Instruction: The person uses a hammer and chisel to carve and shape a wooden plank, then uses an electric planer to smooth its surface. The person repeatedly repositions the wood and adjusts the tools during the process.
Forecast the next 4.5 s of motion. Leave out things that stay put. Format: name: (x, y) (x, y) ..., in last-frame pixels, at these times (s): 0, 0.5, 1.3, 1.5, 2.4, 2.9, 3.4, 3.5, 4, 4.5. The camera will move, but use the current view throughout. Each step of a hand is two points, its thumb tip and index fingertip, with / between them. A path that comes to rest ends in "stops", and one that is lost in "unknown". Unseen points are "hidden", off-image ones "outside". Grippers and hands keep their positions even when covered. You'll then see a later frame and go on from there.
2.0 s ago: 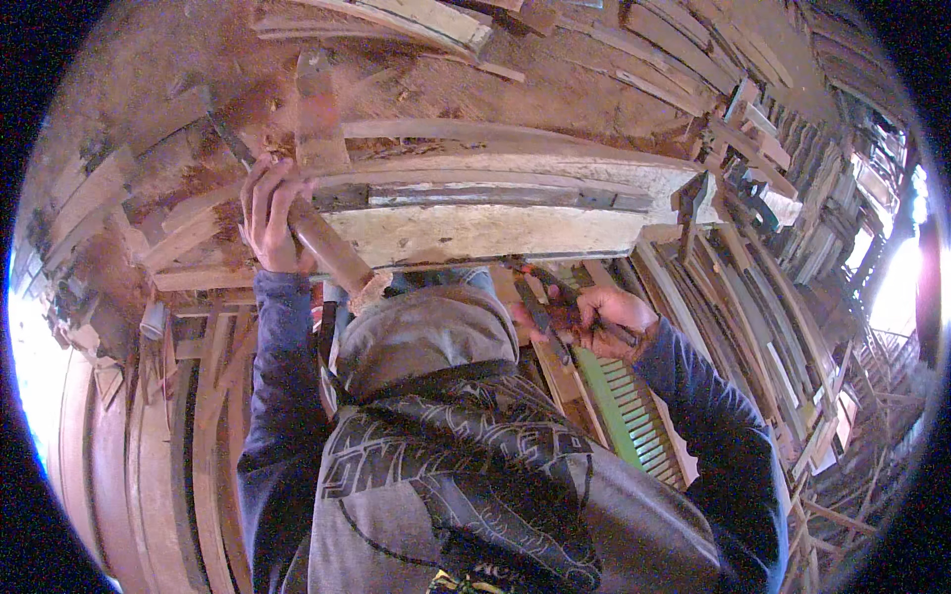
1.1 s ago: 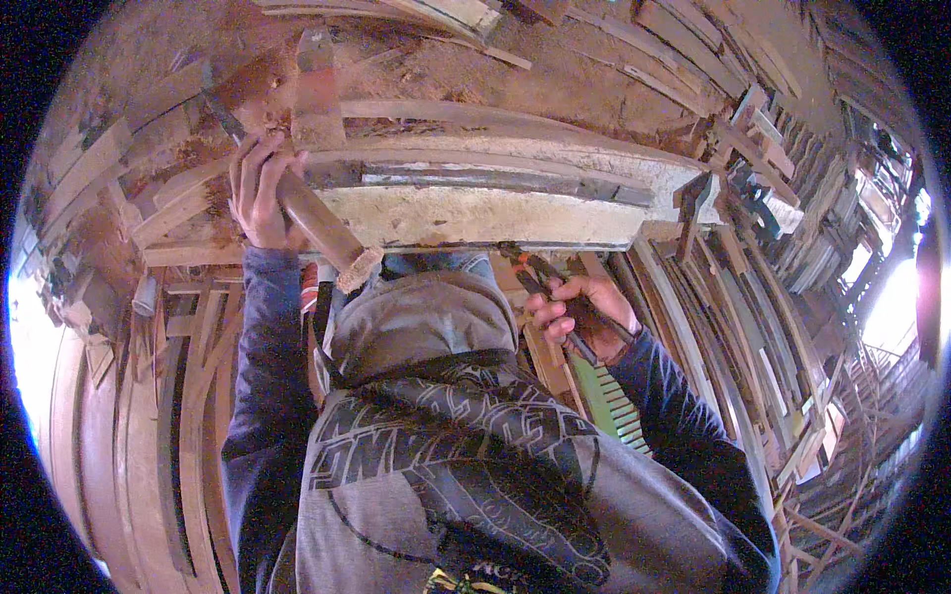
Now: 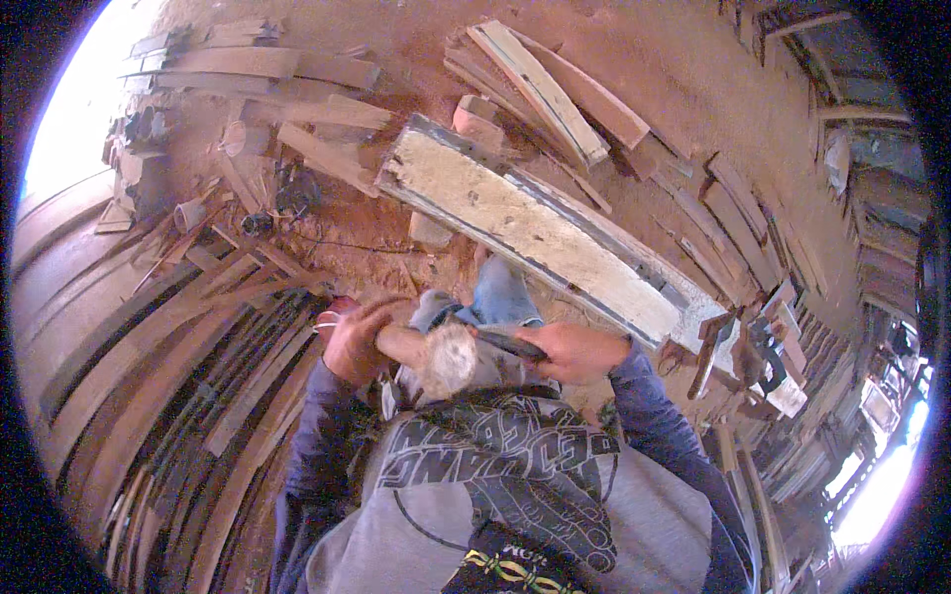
wooden-handled chisel: (398, 345) (405, 431) (381, 397) (383, 405) (400, 434) (427, 396) (369, 349) (356, 334) (403, 295) (403, 176)
black and orange pincers: (505, 343) (431, 447) (460, 380) (462, 388) (470, 395) (487, 382) (630, 384) (647, 373) (677, 316) (673, 319)
wooden-handled hatchet: (712, 342) (712, 342) (712, 342) (712, 342) (712, 342) (712, 342) (712, 342) (712, 342) (712, 342) (690, 338)
left hand: (406, 345)/(412, 307) (413, 435)/(407, 413) (394, 393)/(395, 396) (394, 398)/(400, 401) (408, 415)/(417, 417) (442, 394)/(440, 400) (386, 359)/(378, 361) (375, 346)/(367, 346) (413, 317)/(399, 310) (417, 201)/(390, 175)
right hand: (529, 366)/(509, 346) (496, 434)/(469, 419) (505, 380)/(482, 355) (505, 392)/(487, 365) (511, 399)/(495, 380) (519, 382)/(524, 372) (619, 370)/(625, 367) (631, 366)/(640, 365) (655, 325)/(672, 320) (676, 342)/(691, 342)

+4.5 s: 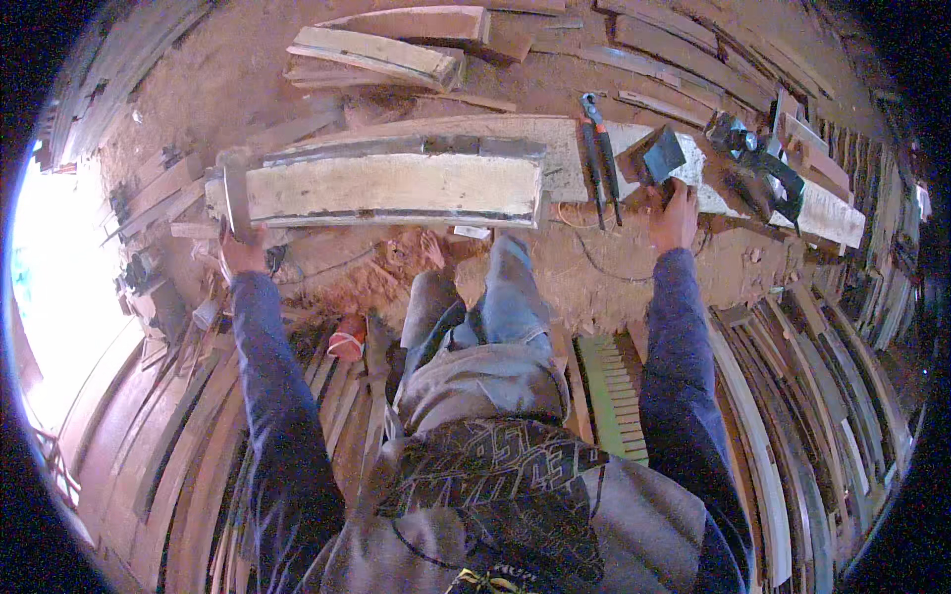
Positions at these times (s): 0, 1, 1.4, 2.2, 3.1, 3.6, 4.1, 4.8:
wooden-handled hatchet: (661, 169) (503, 215) (468, 212) (584, 235) (562, 236) (587, 244) (545, 231) (537, 231)
left hand: (257, 218)/(234, 213) (263, 212)/(242, 205) (260, 212)/(233, 198) (259, 212)/(228, 201) (255, 211)/(235, 202) (253, 211)/(235, 203) (254, 209)/(229, 196) (260, 208)/(224, 193)
right hand: (653, 188)/(676, 177) (504, 230)/(514, 236) (463, 232)/(479, 236) (575, 244)/(580, 252) (553, 245)/(569, 245) (561, 249)/(570, 257) (538, 249)/(549, 249) (528, 237)/(539, 239)

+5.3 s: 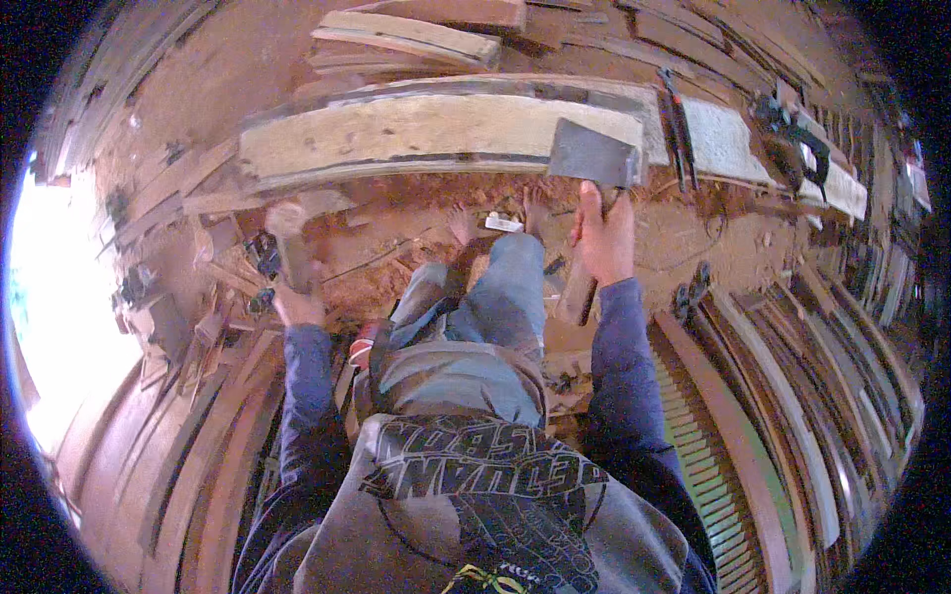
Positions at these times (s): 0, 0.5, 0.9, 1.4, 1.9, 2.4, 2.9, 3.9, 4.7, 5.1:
wooden-handled chisel: (296, 264) (342, 340) (382, 364) (359, 310) (381, 332) (345, 276) (399, 319) (513, 393) (583, 483) (551, 473)
black and orange pincers: (676, 128) (676, 128) (676, 128) (676, 128) (676, 128) (676, 128) (674, 112) (652, 92) (536, 446) (520, 440)
wooden-handled hatchet: (594, 175) (268, 181) (614, 148) (391, 114) (403, 137) (685, 162) (698, 137) (636, 50) (514, 471) (505, 451)
left hand: (319, 265)/(288, 260) (362, 344)/(351, 343) (402, 371)/(400, 375) (382, 322)/(377, 326) (399, 347)/(391, 350) (371, 289)/(366, 292) (416, 328)/(408, 332) (520, 360)/(505, 364) (569, 425)/(529, 437) (579, 442)/(551, 458)
right hand: (582, 187)/(582, 200) (269, 191)/(301, 188) (613, 160)/(613, 178) (390, 126)/(419, 130) (407, 146)/(437, 146) (677, 179)/(687, 182) (670, 149)/(700, 150) (639, 90)/(627, 90) (530, 437)/(533, 426) (528, 426)/(524, 424)

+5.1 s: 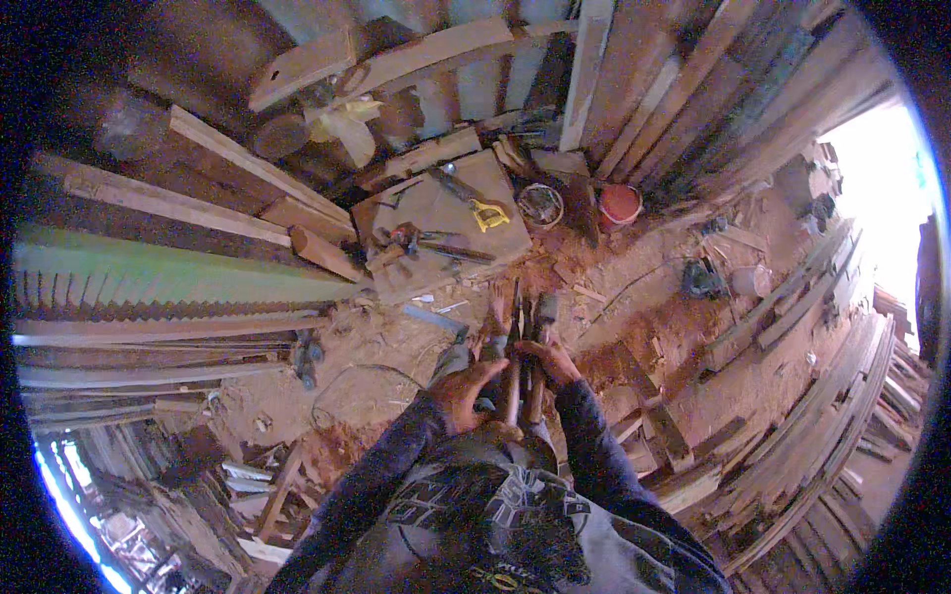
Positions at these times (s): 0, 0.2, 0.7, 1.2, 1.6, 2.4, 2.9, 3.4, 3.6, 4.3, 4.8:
wooden-handled chisel: (513, 379) (514, 343) (486, 268) (467, 247) (471, 252) (473, 244) stops
black and orange pincers: (528, 334) (507, 300) (483, 263) (471, 244) (475, 250) (470, 254) stops
wooden-handled hatchet: (544, 322) (516, 289) (476, 244) (458, 234) (464, 237) (487, 252) stops
thick pale plank with grey edges: (676, 502) (676, 502) (676, 502) (676, 502) (676, 502) (676, 502) (676, 502) (676, 502) (630, 514) (596, 526) (587, 526)
left hand: (497, 418)/(502, 362) (430, 390)/(411, 367) (435, 449)/(417, 448) (455, 439)/(441, 440) (443, 435)/(433, 435) (338, 350)/(339, 346) (360, 339)/(363, 334) (387, 355)/(389, 348) (412, 384)/(418, 374) (535, 501)/(537, 479) (527, 507)/(540, 480)
right hand: (521, 346)/(519, 335) (500, 311)/(497, 302) (476, 255)/(477, 246) (466, 252)/(467, 240) (473, 255)/(476, 243) (544, 424)/(559, 422) (519, 541)/(530, 564) (542, 513)/(569, 543) (539, 513)/(571, 539) (505, 560)/(523, 539) (501, 537)/(511, 531)

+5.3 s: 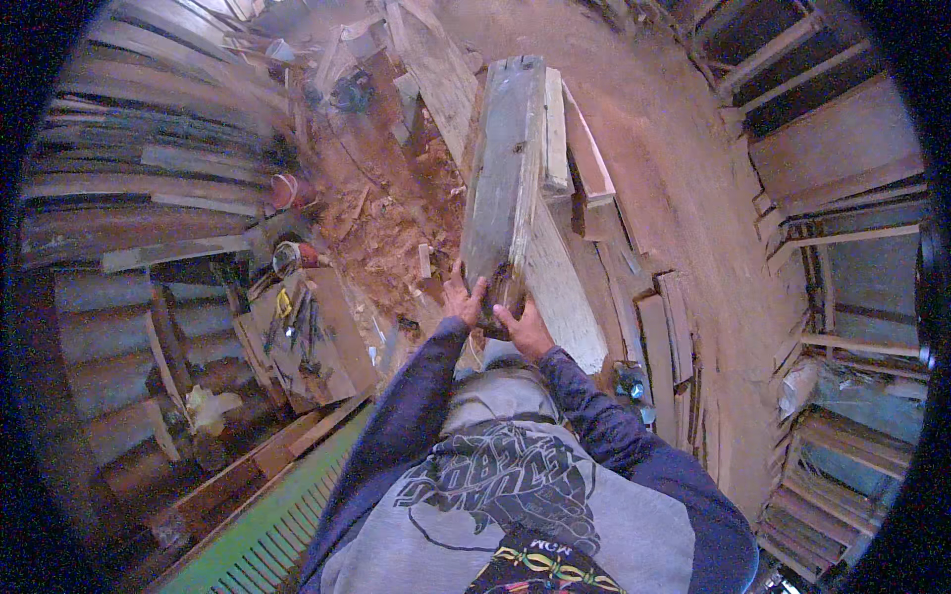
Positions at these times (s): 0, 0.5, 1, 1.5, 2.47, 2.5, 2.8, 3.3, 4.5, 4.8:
thick pale plank with grey edges: (505, 186) (508, 183) (513, 188) (513, 188) (507, 188) (507, 187) (489, 183) (491, 177) (465, 189) (472, 186)
left hand: (484, 281)/(456, 258) (490, 294)/(463, 261) (494, 297)/(467, 270) (496, 295)/(468, 270) (533, 305)/(482, 270) (534, 305)/(481, 269) (501, 304)/(439, 258) (505, 298)/(444, 262) (434, 280)/(472, 280) (473, 278)/(480, 283)
right hand: (493, 305)/(509, 290) (504, 307)/(525, 288) (517, 308)/(537, 284) (516, 308)/(537, 284) (529, 311)/(542, 287) (528, 311)/(541, 288) (483, 321)/(488, 304) (471, 336)/(492, 308) (514, 286)/(505, 286) (530, 281)/(526, 278)

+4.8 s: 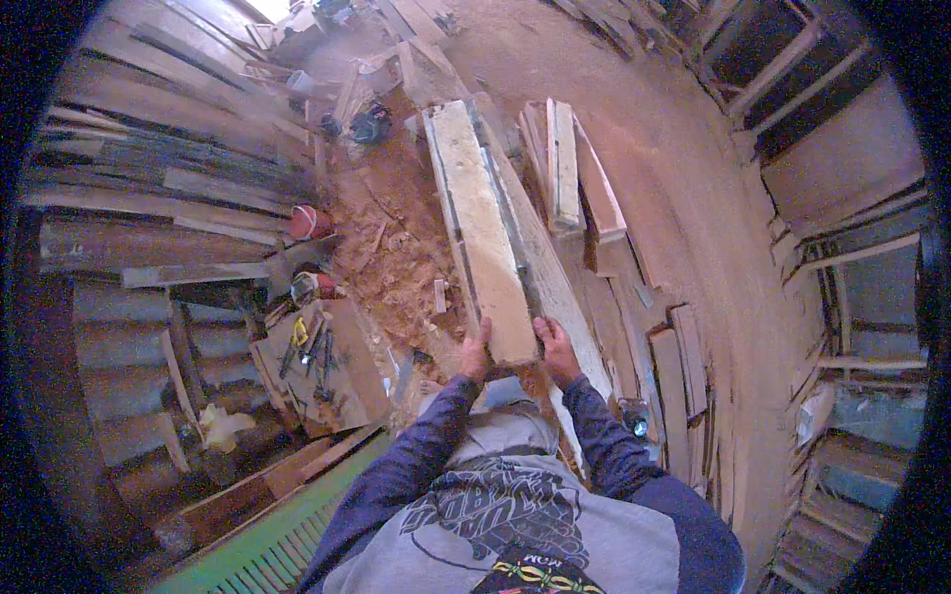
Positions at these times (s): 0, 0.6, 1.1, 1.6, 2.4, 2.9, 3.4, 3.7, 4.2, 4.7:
thick pale plank with grey edges: (480, 230) (484, 206) (494, 214) stops
teal electric planer: (635, 423) (635, 423) (635, 423) (630, 456) (591, 365) (555, 351) (545, 334) (542, 324) (531, 291) (522, 273)
left hand: (482, 318)/(490, 322) (552, 356)/(561, 302) (551, 329)/(543, 281) (545, 314)/(534, 274) (510, 355)/(504, 323) (506, 335)/(497, 322) (532, 301)/(510, 285) (532, 288)/(509, 273) (510, 256)/(492, 238) (508, 245)/(492, 225)
right hand: (536, 321)/(534, 317) (606, 357)/(614, 345) (651, 424)/(656, 419) (641, 467)/(647, 466) (591, 377)/(603, 375) (563, 354)/(561, 330) (550, 339)/(551, 318) (548, 325)/(548, 307) (528, 293)/(535, 272) (521, 293)/(535, 278)

